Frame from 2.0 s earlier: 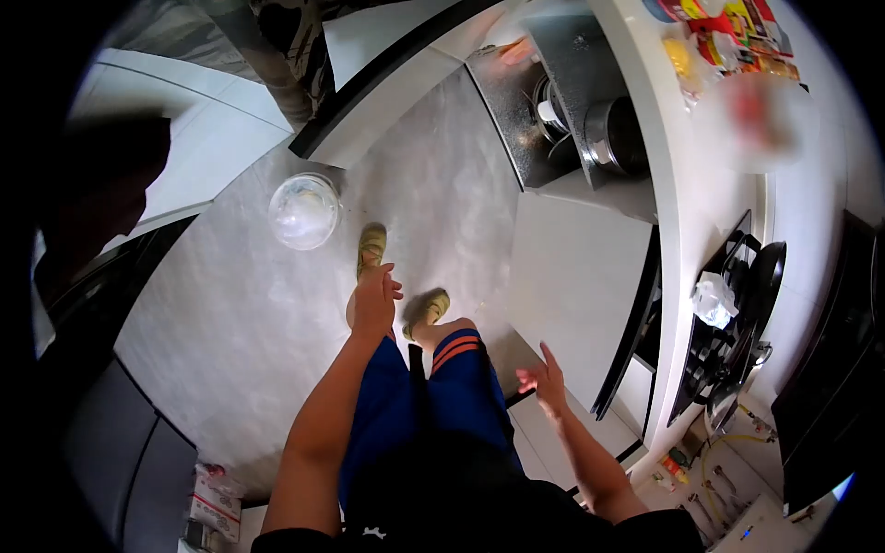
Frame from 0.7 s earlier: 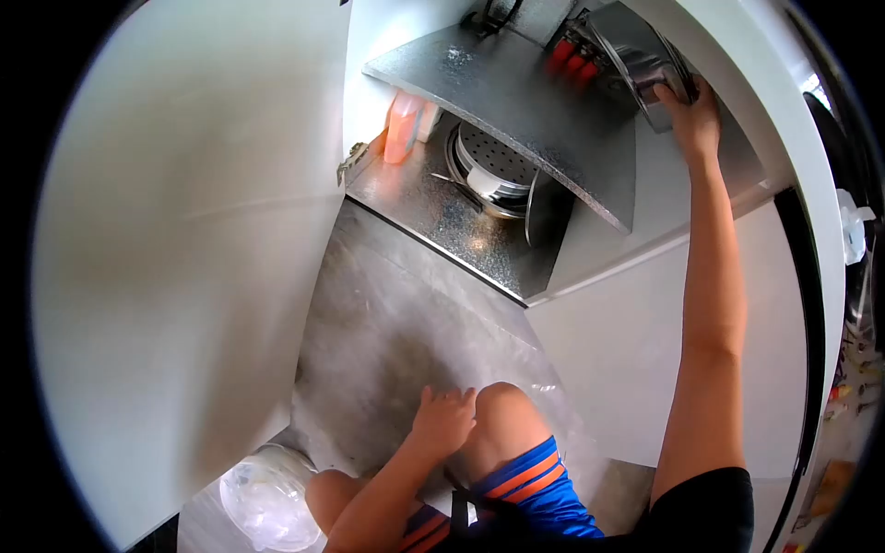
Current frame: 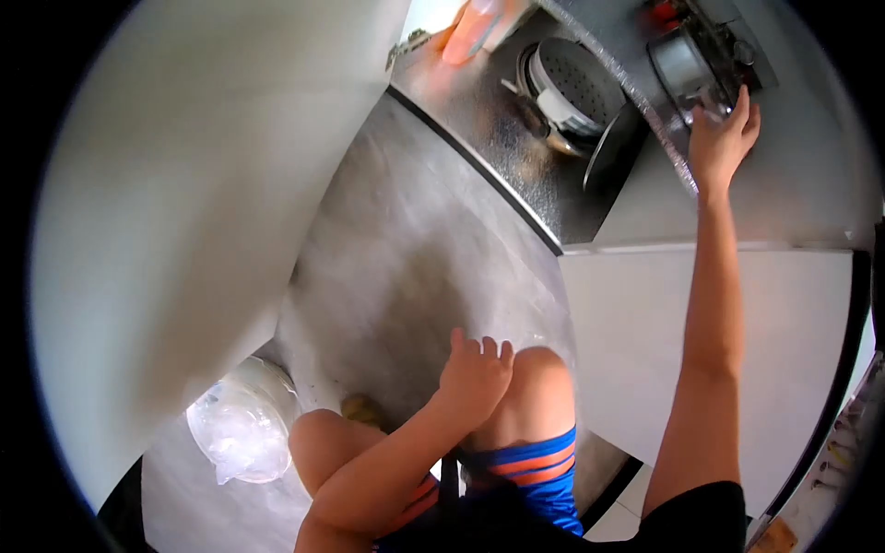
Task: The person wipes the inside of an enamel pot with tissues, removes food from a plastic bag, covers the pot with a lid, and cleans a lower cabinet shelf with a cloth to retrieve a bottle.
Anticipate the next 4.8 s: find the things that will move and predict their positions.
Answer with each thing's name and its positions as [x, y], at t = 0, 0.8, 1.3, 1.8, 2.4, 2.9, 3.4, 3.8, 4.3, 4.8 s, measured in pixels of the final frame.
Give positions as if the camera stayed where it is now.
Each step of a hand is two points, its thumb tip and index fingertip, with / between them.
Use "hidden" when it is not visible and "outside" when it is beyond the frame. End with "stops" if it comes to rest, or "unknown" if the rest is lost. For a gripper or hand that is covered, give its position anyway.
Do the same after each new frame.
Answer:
white cleaning cloth: hidden hidden hidden hidden hidden [808, 501] outside outside outside outside
left hand: [495, 375]/[505, 344] outside outside outside unknown

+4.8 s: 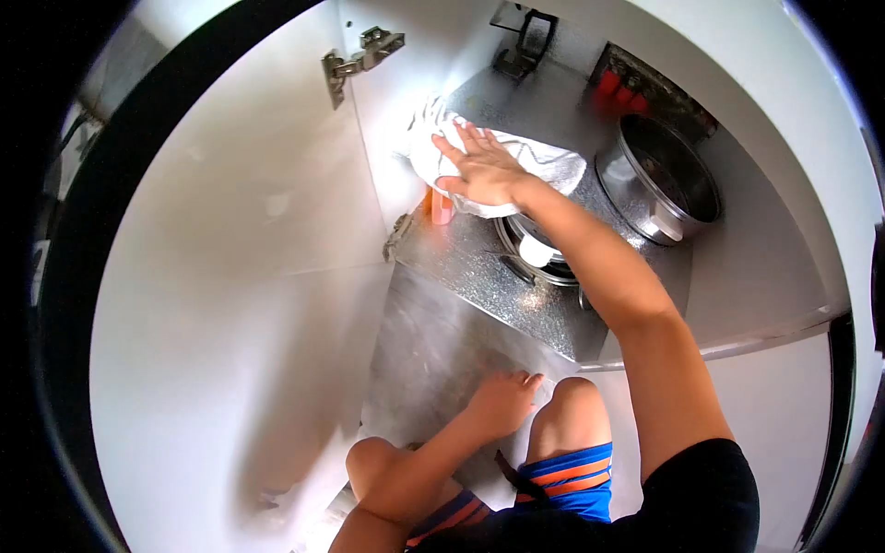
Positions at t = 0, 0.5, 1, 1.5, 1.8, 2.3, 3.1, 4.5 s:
white cleaning cloth: [495, 166] [506, 172] [570, 202] [527, 192] [519, 191] [527, 210] [544, 249] [488, 423]
left hand: [531, 405]/[538, 375] [508, 389]/[523, 370] [505, 393]/[510, 366] [513, 398]/[516, 368] [515, 401]/[520, 370] [522, 407]/[526, 376] [493, 257]/[484, 240] [489, 214]/[490, 217]
right hand: [438, 181]/[436, 135] [468, 196]/[438, 171] [607, 196]/[579, 173] [504, 159]/[494, 134] [519, 192]/[504, 162] [519, 219]/[495, 192] [482, 205]/[479, 190] [521, 405]/[500, 376]

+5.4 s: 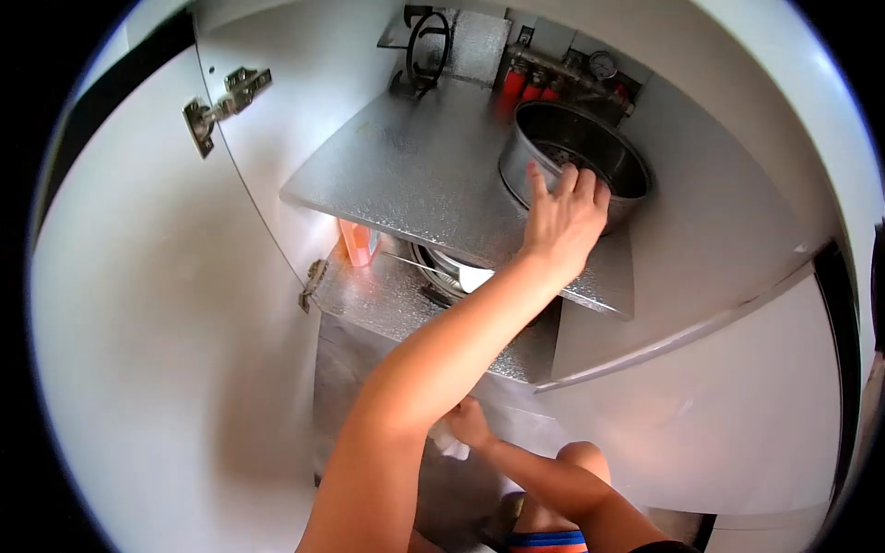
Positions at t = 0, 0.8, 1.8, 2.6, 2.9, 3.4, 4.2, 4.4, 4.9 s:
steel pot with white handles: [574, 163] [540, 154] stops
white cleaning cloth: [448, 440] [441, 424] [359, 292] [302, 233] [318, 246] [311, 232] [329, 231] [324, 241] [333, 241]
left hand: [584, 224]/[589, 187] [529, 186]/[553, 161] [435, 471]/[436, 457] [392, 428]/[392, 415] [397, 424]/[399, 413] [408, 431]/[407, 421] [417, 422]/[417, 410] [413, 419]/[413, 407] [408, 416]/[408, 405]
right hand: [440, 410]/[437, 389] [438, 415]/[431, 391] [358, 311]/[346, 292] [328, 255]/[325, 224] [320, 250]/[325, 234] [304, 239]/[305, 213] [330, 252]/[328, 221] [333, 254]/[330, 230] [335, 258]/[328, 243]

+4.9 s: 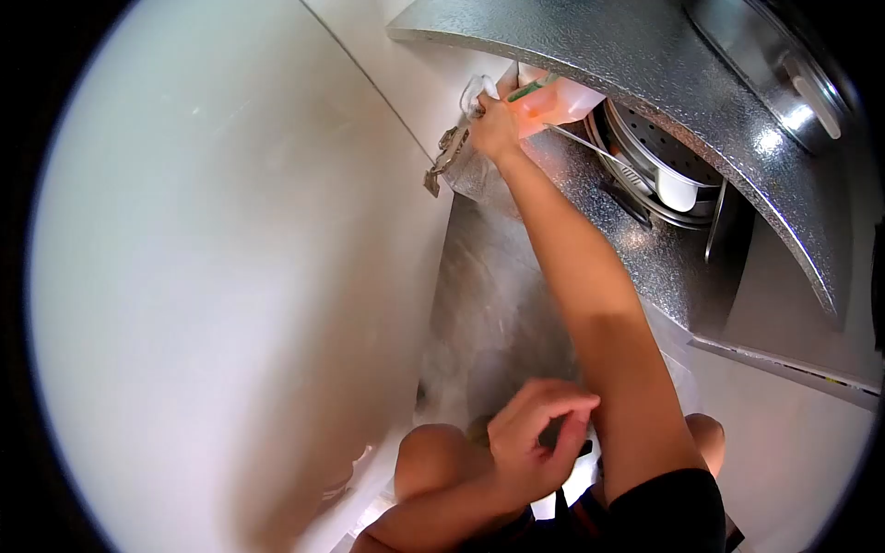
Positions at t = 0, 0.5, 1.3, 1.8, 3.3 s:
white cleaning cloth: [478, 100] [558, 219] [604, 310] stops
plastic bottle of orange liquid: [550, 104] [552, 101] [490, 210] [531, 404] [546, 454]
left hand: [578, 405]/[586, 394] [527, 153]/[524, 122] [487, 211]/[480, 208] [506, 412]/[511, 371] [543, 452]/[538, 425]
right hand: [478, 125]/[468, 105] [563, 213]/[572, 190] [538, 196]/[547, 157] [426, 392]/[528, 313] [586, 487]/[585, 445]

